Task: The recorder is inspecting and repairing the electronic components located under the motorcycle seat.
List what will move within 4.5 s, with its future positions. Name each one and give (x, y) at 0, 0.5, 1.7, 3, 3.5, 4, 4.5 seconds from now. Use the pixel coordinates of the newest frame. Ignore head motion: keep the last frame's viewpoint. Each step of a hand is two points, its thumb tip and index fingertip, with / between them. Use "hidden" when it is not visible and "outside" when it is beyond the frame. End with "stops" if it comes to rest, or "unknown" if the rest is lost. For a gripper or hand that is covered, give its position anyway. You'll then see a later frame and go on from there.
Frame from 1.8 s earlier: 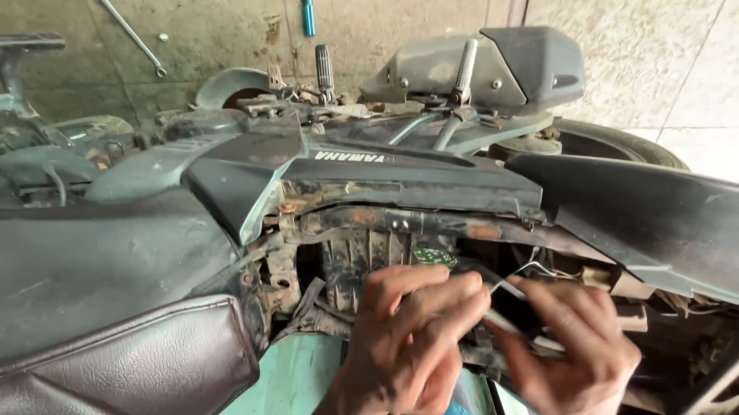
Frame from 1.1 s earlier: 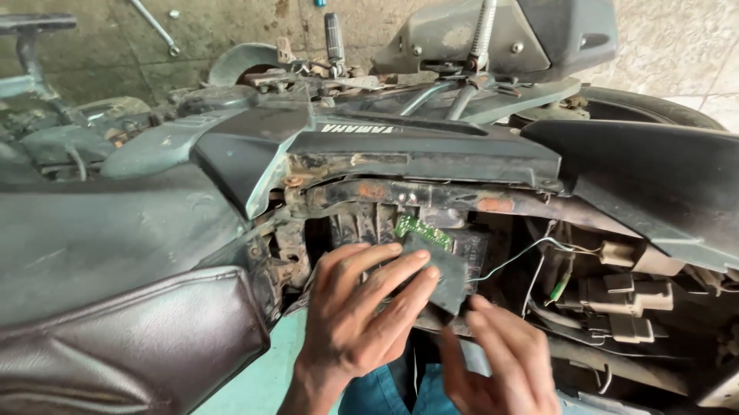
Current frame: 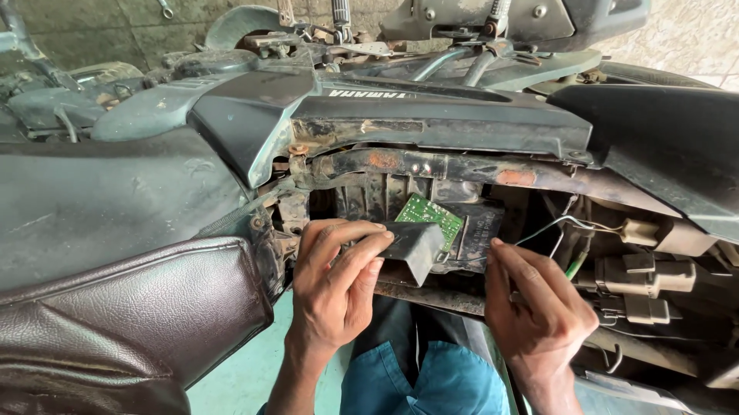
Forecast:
black plastic module casing: (410, 247) (404, 233) (362, 220) outside outside outside outside
green circuit board with wired connector: (430, 219) (438, 217) (446, 212) hidden hidden hidden hidden
left hand: (380, 253)/(387, 233) (365, 234)/(372, 218) (350, 235)/(333, 204) outside outside outside outside
right hand: (490, 253)/(498, 244) (472, 230)/(476, 221) (497, 239)/(499, 221) outside outside outside outside

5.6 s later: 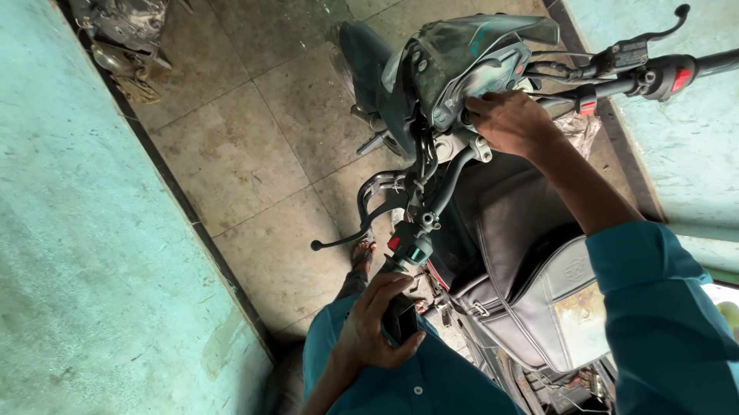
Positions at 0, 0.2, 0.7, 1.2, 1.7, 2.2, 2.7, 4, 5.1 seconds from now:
black plastic module casing: (401, 319) (401, 321) (404, 319) (398, 319) (421, 309) (534, 310) (551, 289) (543, 287) (543, 287)
bunch of keys: hidden hidden (499, 115) (526, 258) (605, 260) (589, 263) stops
left hand: (418, 334)/(406, 279) (419, 335)/(408, 281) (423, 333)/(410, 281) (417, 329)/(427, 295) (464, 321)/(469, 290) (573, 335)/(591, 293) (591, 336)/(614, 286) (546, 344)/(544, 324) (563, 342)/(542, 323)
right hand: (484, 131)/(483, 120) (484, 129)/(478, 117) (498, 145)/(511, 123) (554, 246)/(545, 242) (600, 266)/(610, 253) (620, 358)/(679, 369) outside (590, 393)/(591, 391) (593, 406)/(595, 405)

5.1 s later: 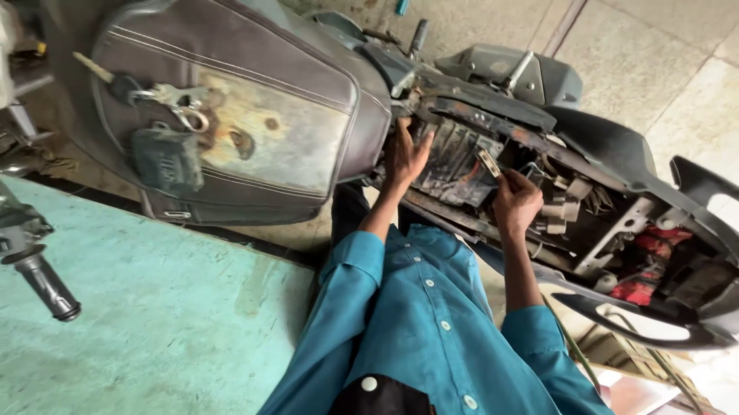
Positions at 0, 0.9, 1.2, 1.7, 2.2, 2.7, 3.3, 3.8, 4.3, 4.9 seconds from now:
left hand: (428, 128)/(408, 119) (424, 144)/(408, 138) (421, 144)/(406, 133) (396, 164)/(401, 134) (388, 171)/(396, 134) (387, 172)/(398, 125) (377, 201)/(373, 199) (376, 200)/(373, 193) (382, 205)/(375, 192) (385, 203)/(375, 194)
right hand: (501, 175)/(509, 169) (497, 169)/(503, 164) (497, 172)/(501, 171) (493, 166)/(492, 164) (470, 209)/(482, 196) (462, 201)/(474, 192) (466, 200)/(471, 194) (463, 193)/(475, 199) stops

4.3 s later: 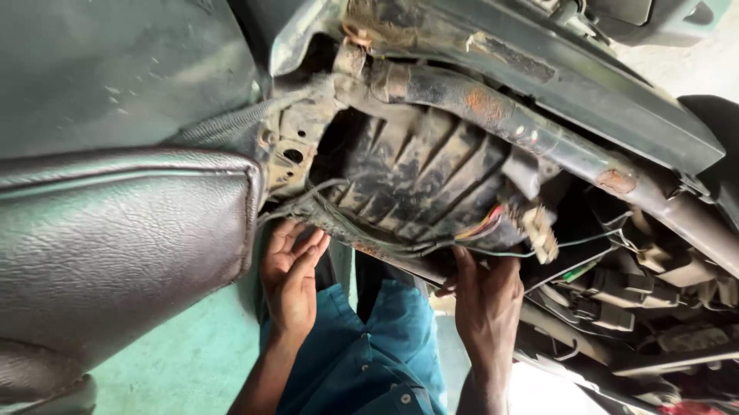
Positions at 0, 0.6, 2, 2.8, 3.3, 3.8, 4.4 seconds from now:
green circuit board with wired connector: (538, 233) (538, 233) (538, 233) (538, 233) (538, 233) (538, 233) (538, 263)
ribbed black plastic air box: (425, 175) (425, 175) (425, 175) (434, 201) (427, 198) (402, 183) (452, 202)
left hand: (310, 247)/(300, 217) (319, 236)/(303, 216) (462, 222)/(479, 174) (437, 201)/(476, 160) (466, 177)/(502, 151) (608, 222)/(613, 185) (641, 256)/(537, 172)
right hand: (462, 250)/(479, 254) (464, 246)/(475, 244) (442, 248)/(480, 238) (493, 294)/(519, 276) (461, 260)/(492, 244) (447, 267)/(468, 260) (448, 274)/(498, 255)

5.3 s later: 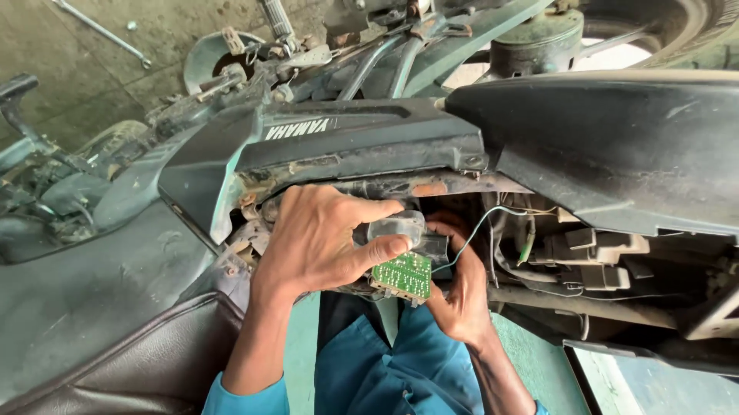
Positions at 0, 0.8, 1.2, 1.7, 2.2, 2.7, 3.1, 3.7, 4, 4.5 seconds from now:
green circuit board with wired connector: (402, 276) (401, 274) (400, 272) (403, 274) (403, 272) (403, 271) (406, 272) (405, 274) (407, 273) (430, 282)
ribbed black plastic air box: (376, 236) (373, 235) (373, 233) (377, 236) (377, 233) (376, 235) (378, 233) (378, 234) (379, 232) (415, 234)
left hand: (408, 251)/(392, 207) (408, 251)/(392, 204) (408, 253)/(392, 205) (412, 258)/(394, 205) (411, 259)/(393, 204) (411, 259)/(395, 204) (415, 259)/(396, 204) (414, 260)/(396, 205) (415, 259)/(398, 204) (470, 267)/(423, 183)
right hand: (418, 277)/(429, 226) (418, 262)/(433, 228) (414, 266)/(433, 228) (421, 273)/(435, 221) (401, 269)/(428, 220) (396, 258)/(433, 215) (395, 261)/(427, 218) (406, 271)/(426, 227) (413, 279)/(432, 230) (418, 281)/(427, 234)

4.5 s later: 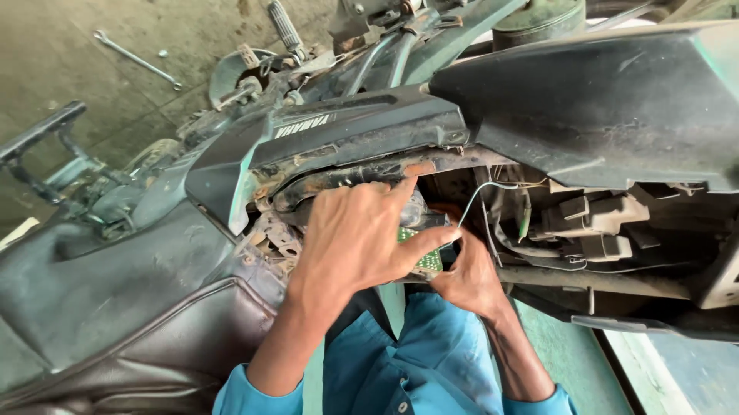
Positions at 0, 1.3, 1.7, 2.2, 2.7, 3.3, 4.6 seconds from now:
ribbed black plastic air box: (413, 216) (446, 238) (352, 216) (344, 217) (332, 221) stops
left hand: (457, 237)/(416, 166) (495, 279)/(421, 220) (494, 268)/(421, 219) (493, 276)/(421, 224) (481, 283)/(416, 222) (485, 281)/(422, 212) (489, 280)/(420, 209)
right hand: (424, 265)/(433, 220) (426, 267)/(442, 200) (426, 261)/(445, 207) (422, 266)/(453, 225) (427, 265)/(449, 227) (430, 264)/(443, 221) (443, 237)/(430, 236)

